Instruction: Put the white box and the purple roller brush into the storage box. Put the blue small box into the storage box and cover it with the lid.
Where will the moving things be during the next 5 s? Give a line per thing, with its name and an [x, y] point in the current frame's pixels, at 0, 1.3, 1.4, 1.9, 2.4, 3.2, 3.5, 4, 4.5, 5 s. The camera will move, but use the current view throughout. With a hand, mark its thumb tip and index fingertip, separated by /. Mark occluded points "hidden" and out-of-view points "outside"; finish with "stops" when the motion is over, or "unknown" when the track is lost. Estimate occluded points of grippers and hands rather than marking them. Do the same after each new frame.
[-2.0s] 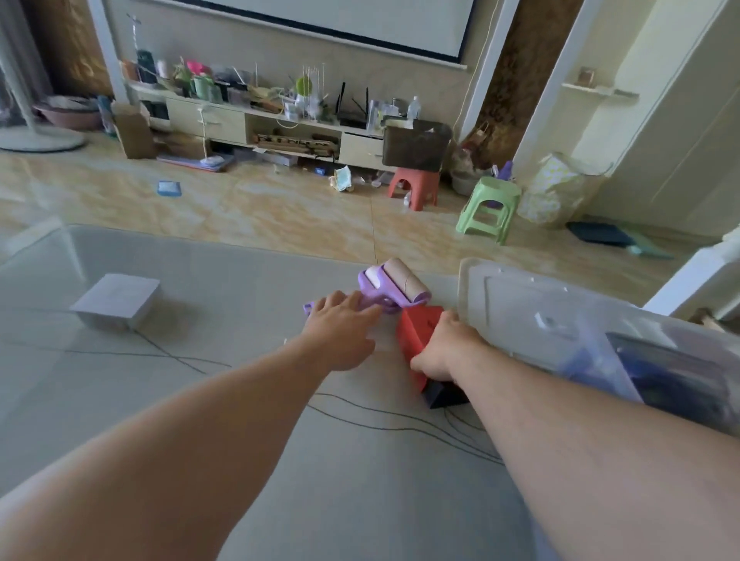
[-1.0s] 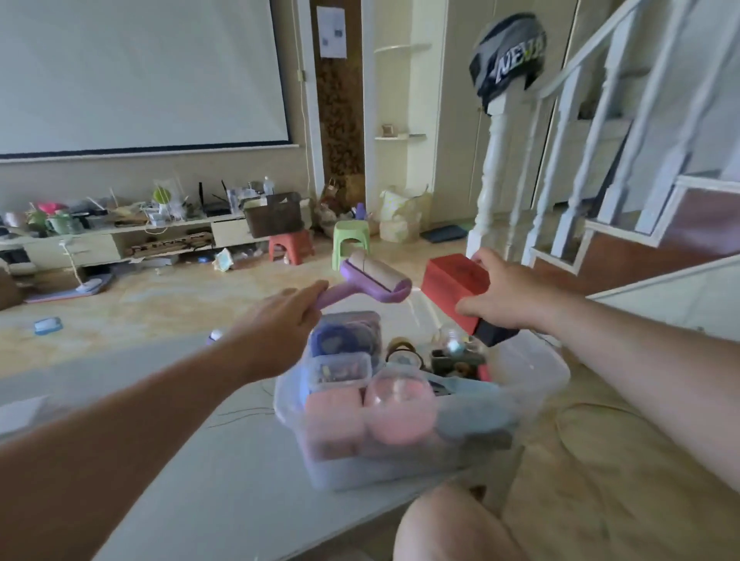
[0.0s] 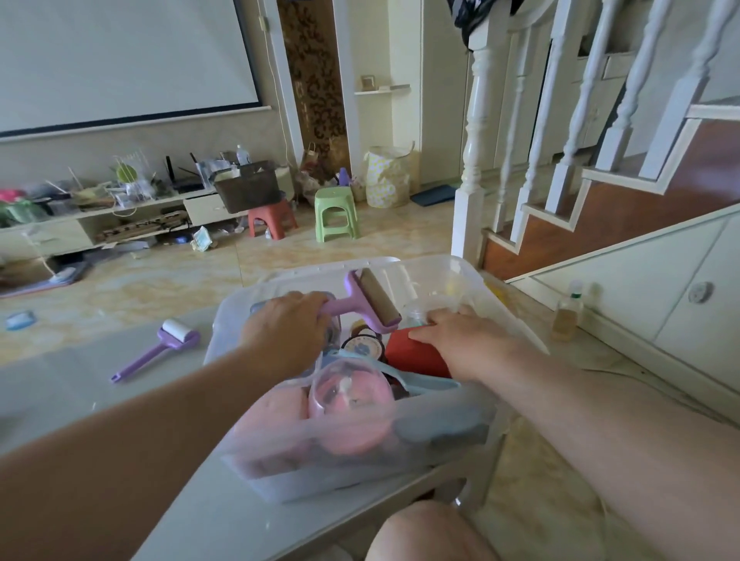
purple lint roller with brown roll: [362, 302] [391, 310] [391, 312] [396, 316] stops
purple lint roller with white roll: [170, 340] [170, 340] [170, 340] [170, 340] [170, 340] [171, 338] [180, 353] [107, 371] [307, 256] [472, 305]
red and black box-shaped device: [421, 353] [430, 348] [429, 349] [438, 346] stops
white honeycomb box: outside outside outside outside outside [5, 434] [10, 434] outside [229, 325] [380, 342]
small white cotton swab: [92, 418] [92, 418] [92, 418] [92, 418] [92, 418] [126, 389] [125, 397] outside [294, 281] hidden
left hand: [319, 308]/[327, 303] [327, 343]/[340, 344] [313, 342]/[337, 342] outside/[31, 411] outside [11, 450]/[5, 423] [19, 448]/[10, 424] outside [190, 247]/[210, 316] [361, 314]/[359, 332]
right hand: [447, 358]/[406, 334] [426, 361]/[413, 338] [419, 364]/[411, 336] [111, 381]/[99, 346] [51, 436]/[97, 426] [130, 378]/[134, 374] [130, 382]/[131, 382] outside/[3, 423] [320, 270]/[301, 268] [442, 221]/[451, 228]

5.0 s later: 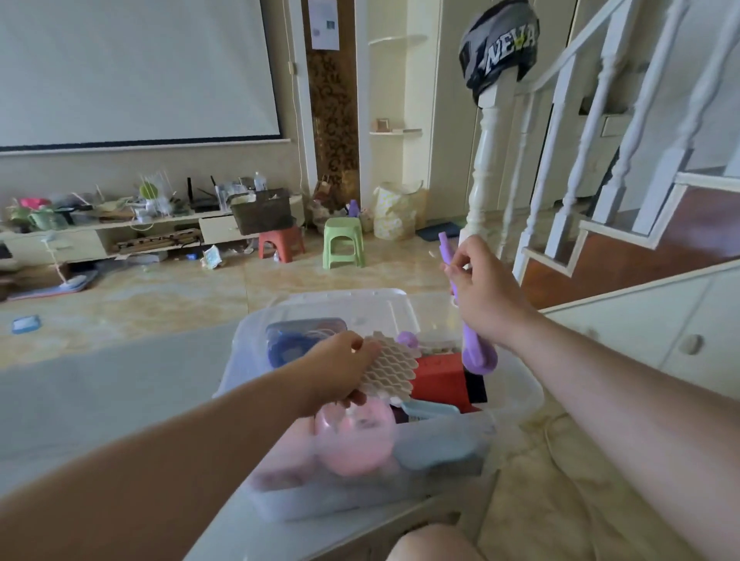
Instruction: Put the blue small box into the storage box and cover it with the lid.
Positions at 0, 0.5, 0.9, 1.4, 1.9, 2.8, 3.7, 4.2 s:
purple lint roller with white roll: [474, 341] [466, 348] [415, 321] [394, 331] [395, 335] hidden hidden [4, 431]
white honeycomb box: [388, 369] [429, 422] stops
small box with blue lid: outside outside outside outside outside outside outside [251, 312]
left hand: [374, 342]/[370, 359] [405, 401]/[396, 392] [419, 322]/[410, 304] [377, 335]/[383, 334] [397, 349]/[379, 345] outside outside [230, 362]/[228, 305]
right hand: [451, 265]/[459, 271] [449, 275]/[456, 282] [429, 266]/[428, 274] [454, 316]/[451, 321] [457, 320]/[452, 322] outside outside [292, 358]/[278, 280]

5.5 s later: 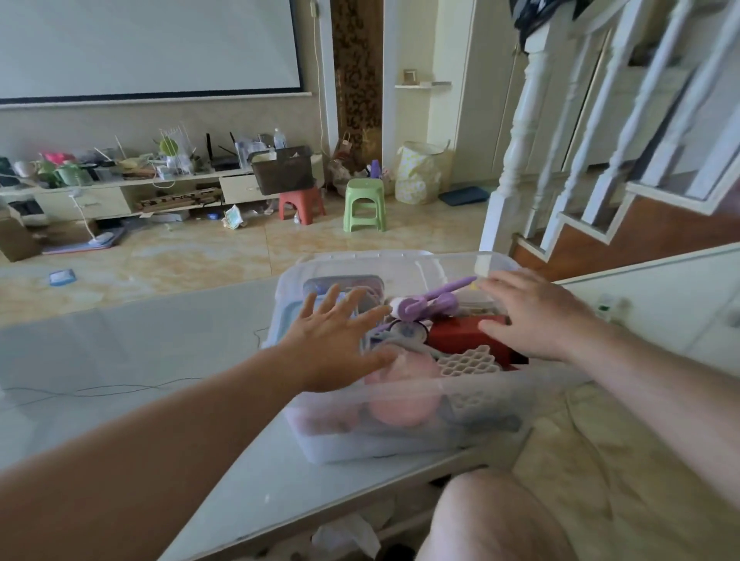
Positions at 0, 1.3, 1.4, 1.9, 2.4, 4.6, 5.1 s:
clear plastic storage box: [410, 359] [71, 435] [77, 434] [79, 521] stops
white storage box lid with handle: [370, 268] [370, 268] [370, 268] [370, 268] [370, 268] [144, 341] [132, 370]
left hand: [395, 350]/[388, 306] outside outside [169, 366]/[170, 324] [329, 298]/[336, 280] outside outside
right hand: [482, 320]/[480, 279] [243, 352]/[222, 320] [235, 360]/[217, 329] [191, 355]/[175, 329] [358, 323]/[358, 308] [204, 302]/[236, 285] [176, 307]/[195, 305]

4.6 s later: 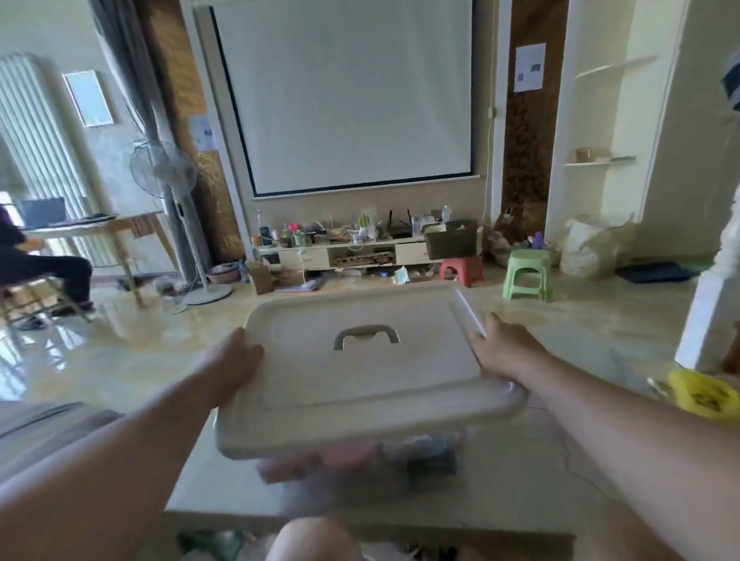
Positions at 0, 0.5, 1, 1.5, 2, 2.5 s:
clear plastic storage box: [364, 465] [364, 465] [364, 465] [380, 468] [437, 424] [436, 402]
white storage box lid with handle: [368, 361] [348, 375] [358, 378] [379, 377] [433, 349] [431, 334]
left hand: [256, 358]/[247, 351] [272, 362]/[261, 363] [243, 376]/[242, 377] [282, 367]/[272, 390] [350, 332]/[336, 350] [355, 320]/[351, 346]
right hand: [474, 332]/[485, 326] [437, 335]/[442, 337] [447, 349]/[460, 344] [467, 362]/[472, 378] [519, 336]/[535, 345] [510, 326]/[512, 341]

